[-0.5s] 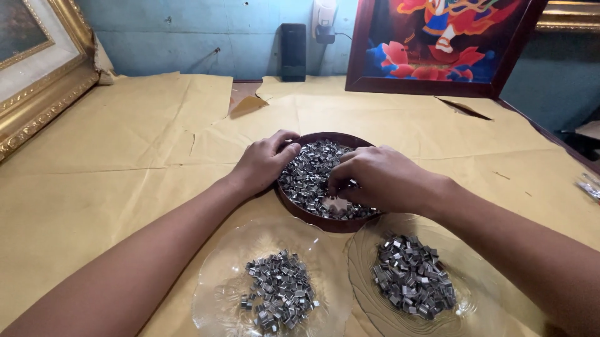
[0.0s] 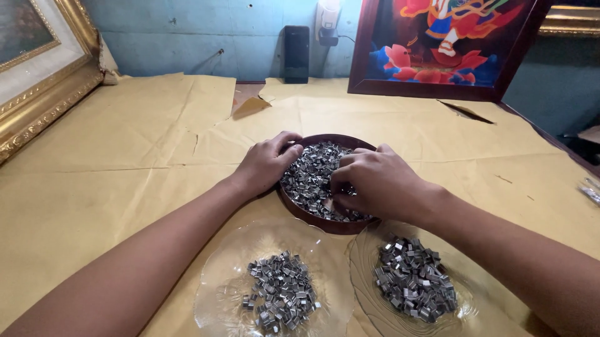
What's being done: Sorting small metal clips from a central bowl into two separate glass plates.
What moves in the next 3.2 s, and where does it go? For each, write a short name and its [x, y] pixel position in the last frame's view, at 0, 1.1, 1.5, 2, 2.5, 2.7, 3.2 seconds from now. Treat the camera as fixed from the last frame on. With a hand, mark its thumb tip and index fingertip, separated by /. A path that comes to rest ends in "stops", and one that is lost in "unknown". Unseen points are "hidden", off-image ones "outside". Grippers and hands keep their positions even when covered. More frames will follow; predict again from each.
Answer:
small metal clip: hidden [343, 195] [325, 204] [347, 203] [345, 209] [345, 205] [317, 207]
right hand: [337, 201]/[336, 192] [344, 199]/[352, 198] [329, 210]/[339, 215] [350, 203]/[351, 204] [353, 203]/[344, 196] [353, 203]/[344, 199] [322, 210]/[315, 210]

